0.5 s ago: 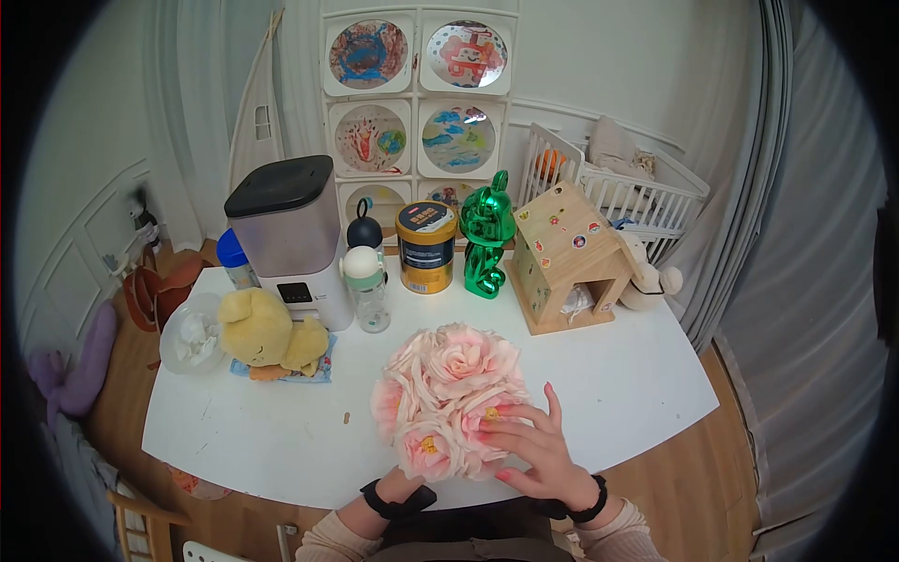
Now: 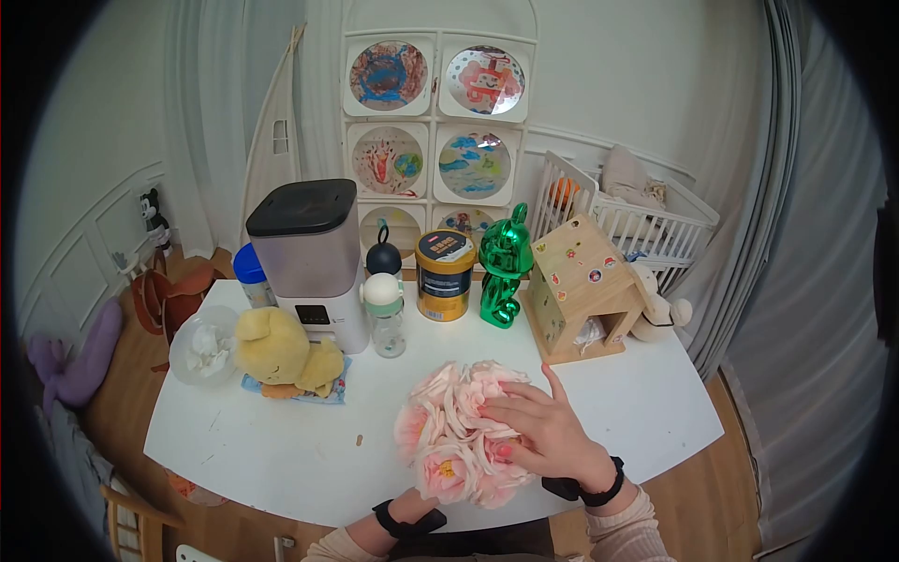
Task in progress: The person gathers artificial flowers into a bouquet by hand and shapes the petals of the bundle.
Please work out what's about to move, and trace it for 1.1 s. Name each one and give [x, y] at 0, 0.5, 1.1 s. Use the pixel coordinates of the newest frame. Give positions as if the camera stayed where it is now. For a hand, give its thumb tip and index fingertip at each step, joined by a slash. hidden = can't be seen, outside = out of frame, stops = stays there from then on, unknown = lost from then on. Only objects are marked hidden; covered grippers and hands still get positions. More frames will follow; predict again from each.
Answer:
right hand: [501, 447]/[485, 409] [514, 443]/[517, 414] [514, 449]/[503, 436]

